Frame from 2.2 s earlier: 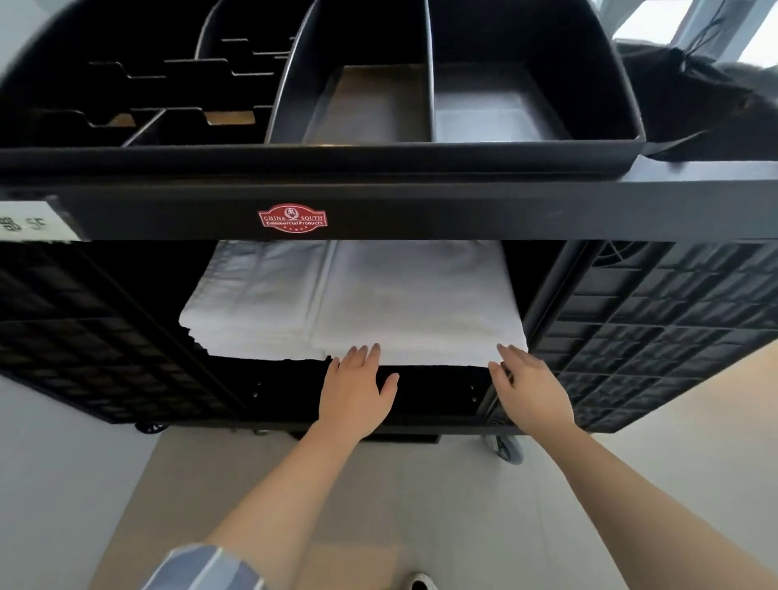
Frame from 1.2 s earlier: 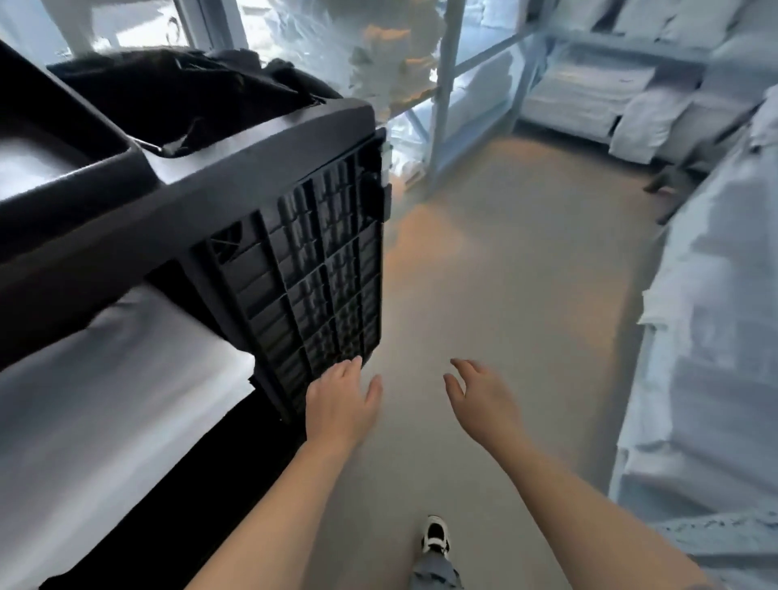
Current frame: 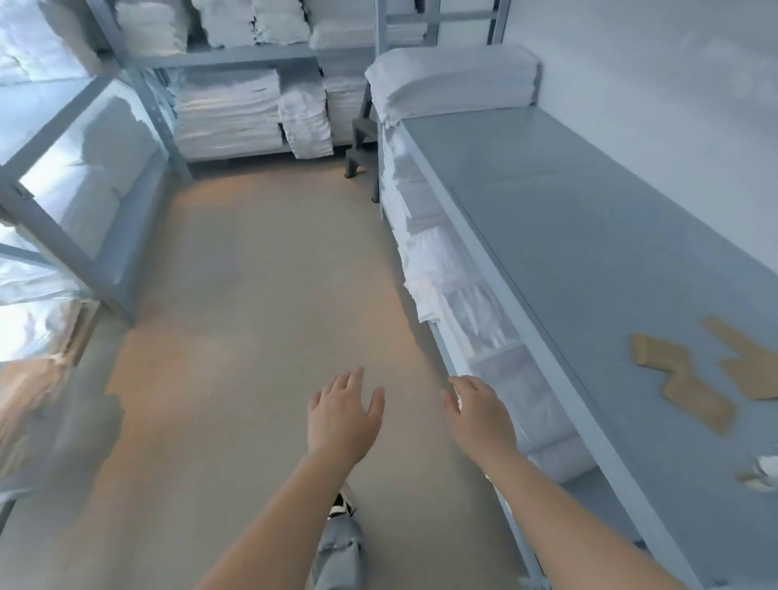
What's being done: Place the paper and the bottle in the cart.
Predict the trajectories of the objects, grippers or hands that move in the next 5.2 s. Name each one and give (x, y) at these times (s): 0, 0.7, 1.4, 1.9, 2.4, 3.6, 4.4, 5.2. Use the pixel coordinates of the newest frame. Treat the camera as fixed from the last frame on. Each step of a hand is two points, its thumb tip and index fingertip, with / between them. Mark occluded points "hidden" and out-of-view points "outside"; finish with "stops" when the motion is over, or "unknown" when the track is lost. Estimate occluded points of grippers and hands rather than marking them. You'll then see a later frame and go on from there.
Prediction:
square brown paper packet: (660, 353) (660, 353) (660, 353) (671, 353) (632, 348) (580, 340) (575, 515) outside
square brown paper packet: (699, 401) (699, 401) (699, 401) (686, 392) (649, 386) (588, 352) (572, 572) outside
left hand: (376, 386)/(357, 364) (449, 271)/(451, 258) (583, 324)/(590, 311) (649, 378)/(677, 357) (613, 367)/(643, 351) (555, 317)/(562, 322) (588, 487)/(590, 504) outside
right hand: (450, 393)/(452, 392) (492, 309)/(497, 317) (610, 376)/(623, 385) (657, 381)/(712, 386) (621, 371)/(665, 377) (587, 358)/(595, 347) (559, 555)/(570, 569) outside

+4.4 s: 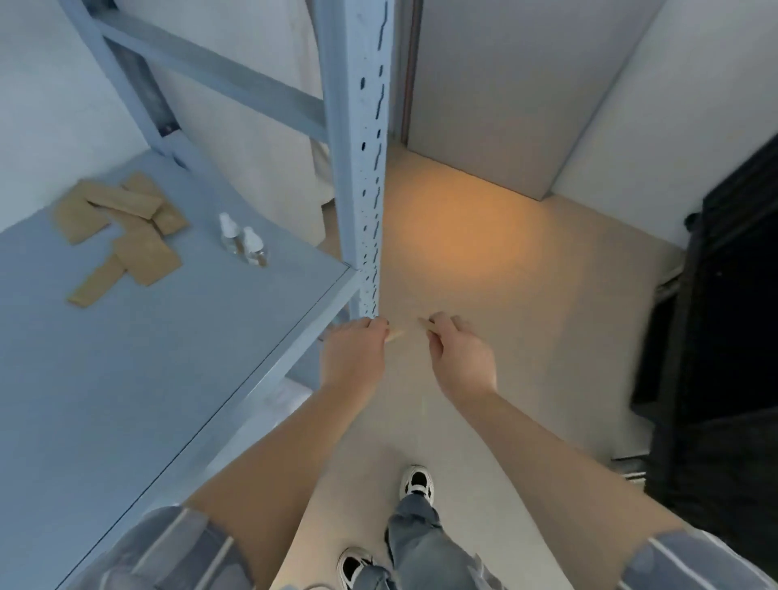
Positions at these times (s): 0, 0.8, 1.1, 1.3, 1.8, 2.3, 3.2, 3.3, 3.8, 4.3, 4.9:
square brown paper packet: (391, 335) (671, 245) (734, 216) (746, 173) outside outside outside outside outside outside outside
square brown paper packet: (427, 324) (706, 263) (762, 244) (765, 206) outside outside outside outside outside outside hidden
left hand: (371, 331)/(379, 327) (658, 242)/(653, 246) (710, 215)/(711, 216) (730, 172)/(726, 174) outside outside outside outside outside outside outside
right hand: (435, 330)/(432, 323) (713, 269)/(706, 269) (774, 245)/(764, 254) (775, 210)/(766, 216) outside outside outside outside outside outside outside

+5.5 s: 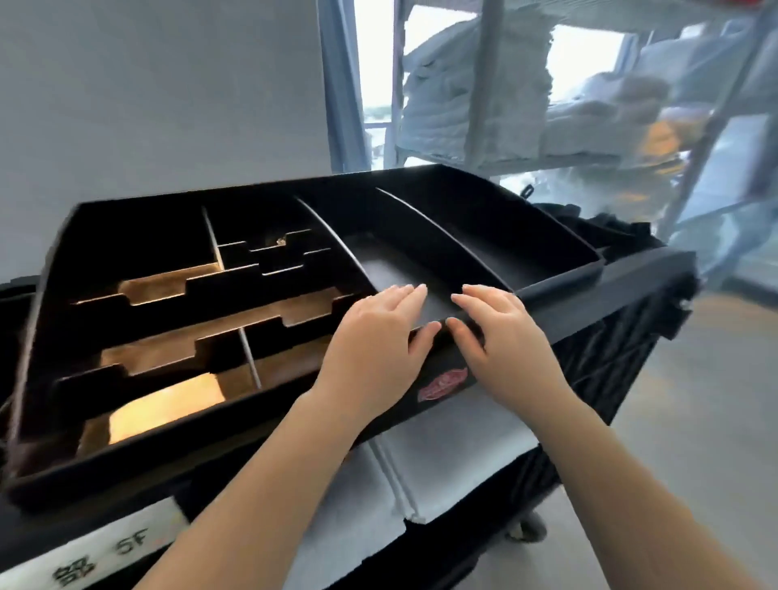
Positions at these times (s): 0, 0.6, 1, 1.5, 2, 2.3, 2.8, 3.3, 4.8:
left hand: (435, 320)/(423, 281) (718, 427)/(695, 384) outside outside outside outside outside outside outside
right hand: (452, 318)/(455, 294) outside outside outside outside outside outside outside outside

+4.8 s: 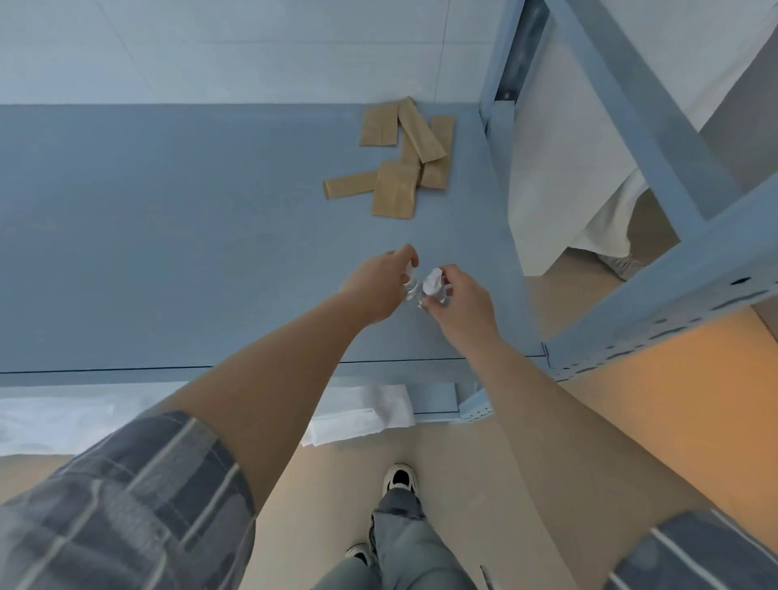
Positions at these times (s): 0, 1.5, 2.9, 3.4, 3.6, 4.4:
small clear bottle with white cap: (410, 281) (631, 480) outside hidden hidden hidden
small clear bottle with white cap: (434, 288) (692, 526) outside hidden hidden hidden
left hand: (397, 277)/(410, 263) (645, 502)/(648, 468) outside unknown
right hand: (425, 298)/(432, 282) (683, 539)/(707, 518) outside unknown

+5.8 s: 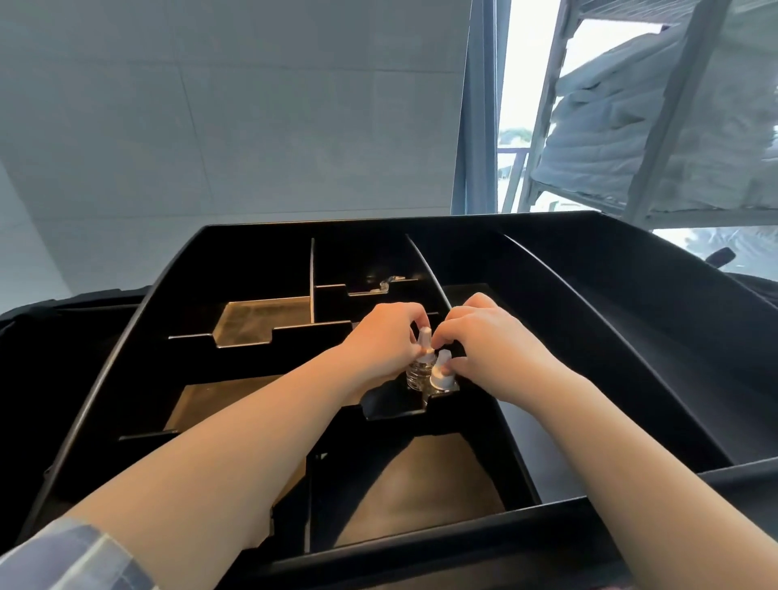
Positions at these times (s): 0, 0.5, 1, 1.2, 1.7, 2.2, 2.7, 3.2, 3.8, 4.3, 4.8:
small clear bottle with white cap: (421, 360) (423, 349) (428, 343) (428, 343) (428, 343) (428, 343) hidden hidden hidden hidden hidden
left hand: (427, 343)/(430, 333) (429, 330)/(431, 318) (418, 318)/(405, 295) (429, 332)/(405, 302) (521, 477)/(479, 415) outside outside outside unknown
right hand: (436, 357)/(425, 339) (436, 349)/(426, 340) (430, 351)/(427, 310) (450, 364)/(448, 311) (569, 475)/(572, 407) outside outside unknown

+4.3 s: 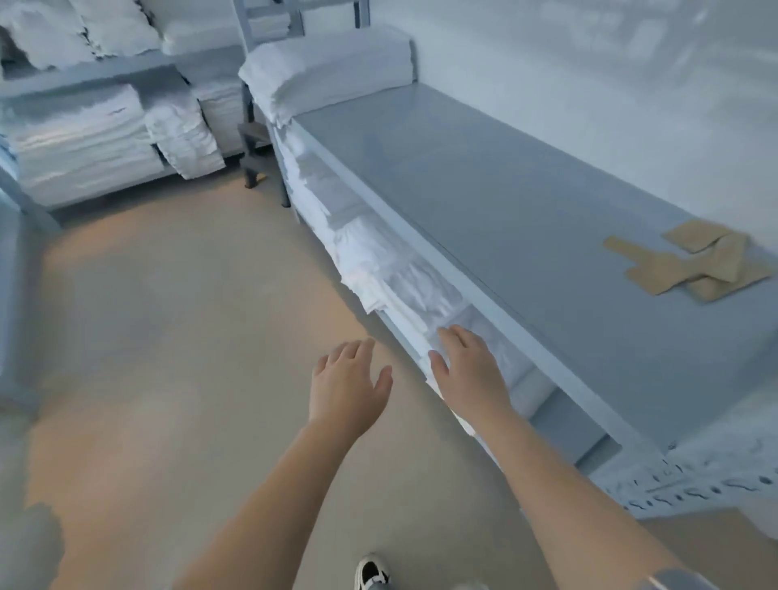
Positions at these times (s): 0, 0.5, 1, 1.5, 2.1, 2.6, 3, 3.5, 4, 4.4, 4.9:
bunch of wide and narrow brown packets: (658, 273) (658, 273) (658, 273) (658, 273) (647, 276) (611, 285) (559, 297) (529, 294) (531, 291) (553, 259) (544, 238)
long brown paper packet: (727, 257) (727, 257) (727, 257) (727, 257) (716, 251) (683, 259) (636, 276) (601, 270) (602, 273) (607, 269) (598, 270)
long brown paper packet: (733, 282) (733, 282) (733, 282) (733, 282) (737, 271) (702, 284) (653, 300) (614, 297) (612, 302) (620, 300) (610, 300)
small brown paper packet: (694, 235) (694, 235) (694, 235) (694, 235) (694, 235) (660, 222) stops
narrow brown paper packet: hidden hidden (694, 252) (694, 252) (696, 257) (699, 257) (688, 267) stops
left hand: (383, 362)/(367, 335) (480, 290)/(476, 269) (544, 242)/(545, 225) (617, 259)/(623, 245) (651, 266)/(667, 254) (615, 276)/(631, 265) (566, 287)/(585, 278) (522, 310)/(543, 270) (531, 299)/(529, 281) (526, 251)/(533, 250) (521, 239)/(522, 234)
right hand: (435, 349)/(441, 325) (518, 309)/(535, 299) (572, 266)/(592, 262) (648, 273)/(673, 272) (672, 261)/(691, 262) (636, 272)/(657, 272) (585, 286)/(609, 287) (527, 293)/(566, 272) (532, 292)/(552, 267) (587, 274)/(612, 272) (549, 278)/(575, 273)

